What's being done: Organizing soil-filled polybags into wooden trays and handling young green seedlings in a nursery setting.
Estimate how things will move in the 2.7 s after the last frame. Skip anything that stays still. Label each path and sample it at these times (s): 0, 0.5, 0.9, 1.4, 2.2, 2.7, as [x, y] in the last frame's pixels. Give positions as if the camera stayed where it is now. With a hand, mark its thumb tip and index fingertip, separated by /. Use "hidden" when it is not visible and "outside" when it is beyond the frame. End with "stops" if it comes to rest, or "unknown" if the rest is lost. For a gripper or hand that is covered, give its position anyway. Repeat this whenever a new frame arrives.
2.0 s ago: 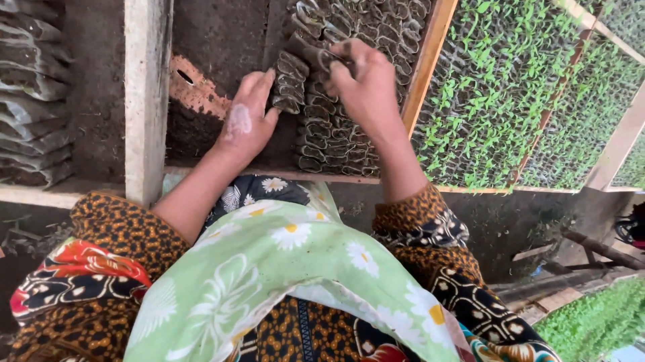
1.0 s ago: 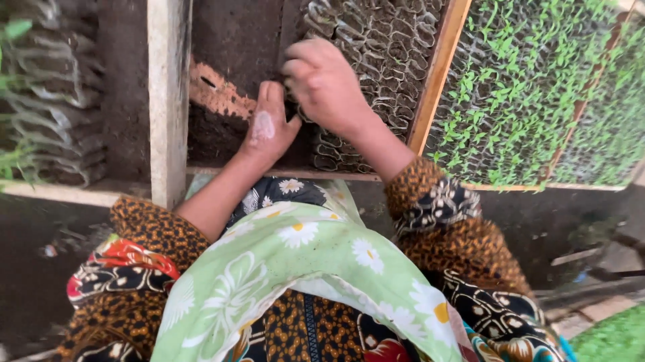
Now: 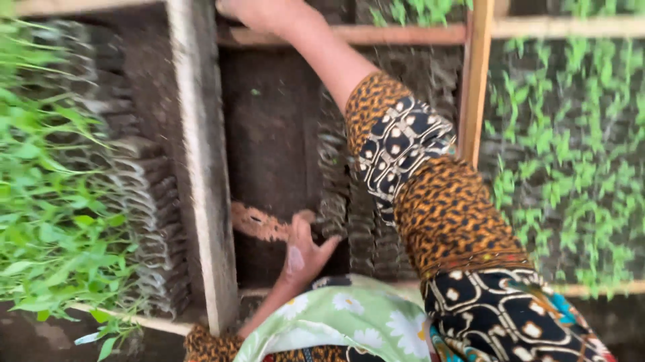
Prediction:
left hand: [337, 237]/[314, 218] [332, 235]/[315, 210] [331, 235]/[314, 211] [334, 233]/[319, 207] [341, 205]/[330, 188] [321, 227]/[319, 210]
right hand: [229, 16]/[240, 19] [184, 33]/outside [237, 29]/outside [340, 220]/[328, 172] [325, 286]/[331, 252] [330, 268]/[330, 236]

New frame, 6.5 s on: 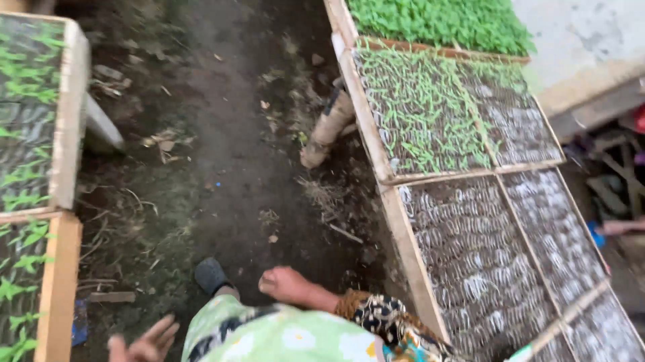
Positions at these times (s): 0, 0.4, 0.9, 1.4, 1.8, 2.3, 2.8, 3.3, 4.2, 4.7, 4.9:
left hand: [116, 336]/outside [71, 198]/[110, 225] [66, 179]/[94, 217] [78, 106]/[119, 131] [139, 16]/[175, 41] outside outside outside outside outside outside
right hand: [261, 285]/[270, 290] [270, 184]/[282, 200] [281, 192]/[291, 207] [279, 167]/[279, 182] [285, 100]/[287, 113] [232, 21]/[235, 31] outside outside outside outside outside

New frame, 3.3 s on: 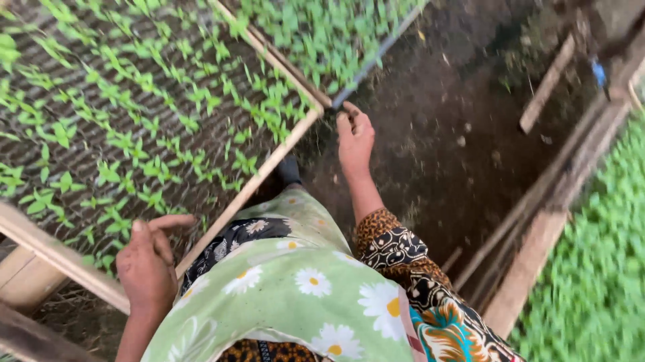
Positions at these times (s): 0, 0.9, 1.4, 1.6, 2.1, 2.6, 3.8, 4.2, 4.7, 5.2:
left hand: [138, 220]/[167, 256] [204, 122]/[247, 149] [140, 131]/[186, 149] [158, 62]/[203, 97] outside outside [247, 1]/outside [248, 2]/outside outside outside
right hand: [344, 115]/[345, 104] outside outside outside outside outside outside outside outside outside

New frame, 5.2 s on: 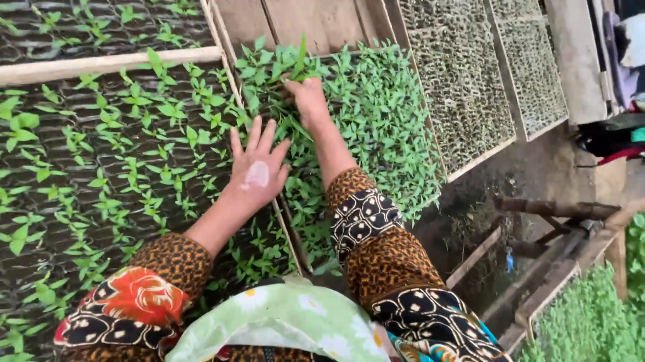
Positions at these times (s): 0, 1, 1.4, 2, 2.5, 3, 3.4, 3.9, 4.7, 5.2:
long-leaved green seedling: [298, 68] [286, 61] [278, 66] [279, 63] [321, 61] [446, 169] [492, 242] [386, 267] [500, 245] [495, 246]
tiny green sprout: hidden hidden hidden hidden hidden hidden hidden hidden [436, 212] [401, 186]
left hand: [287, 167]/[289, 146] [279, 164]/[281, 138] [282, 167]/[284, 140] [281, 166]/[284, 137] [286, 168]/[289, 137] [478, 201]/[458, 189] [535, 279]/[519, 271] [463, 281]/[443, 295] [429, 231]/[426, 217] [396, 200]/[400, 194]
right hand: [285, 80]/[281, 77] [261, 78]/[268, 98] [262, 85]/[267, 101] [276, 94]/[268, 97] [295, 78]/[291, 76] [402, 160]/[391, 153] [446, 221]/[440, 216] [366, 271]/[367, 272] [428, 229]/[422, 226] [448, 236]/[436, 241]

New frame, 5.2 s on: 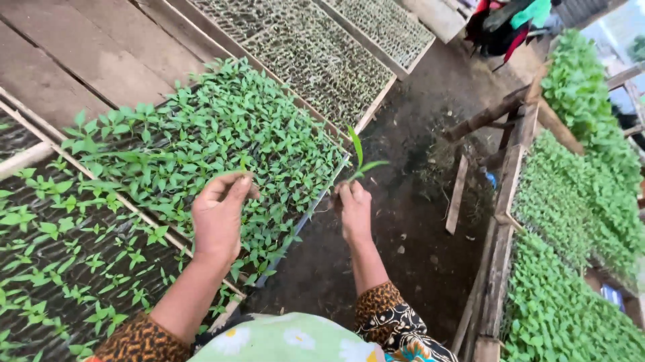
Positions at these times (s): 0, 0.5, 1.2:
tiny green sprout: [244, 166] [227, 183] [174, 260]
left hand: [246, 180]/[250, 173] [244, 184]/[243, 173] [186, 264]/[186, 257]
right hand: [342, 185]/[336, 195] [346, 197]/[341, 194] [201, 164]/[190, 174]

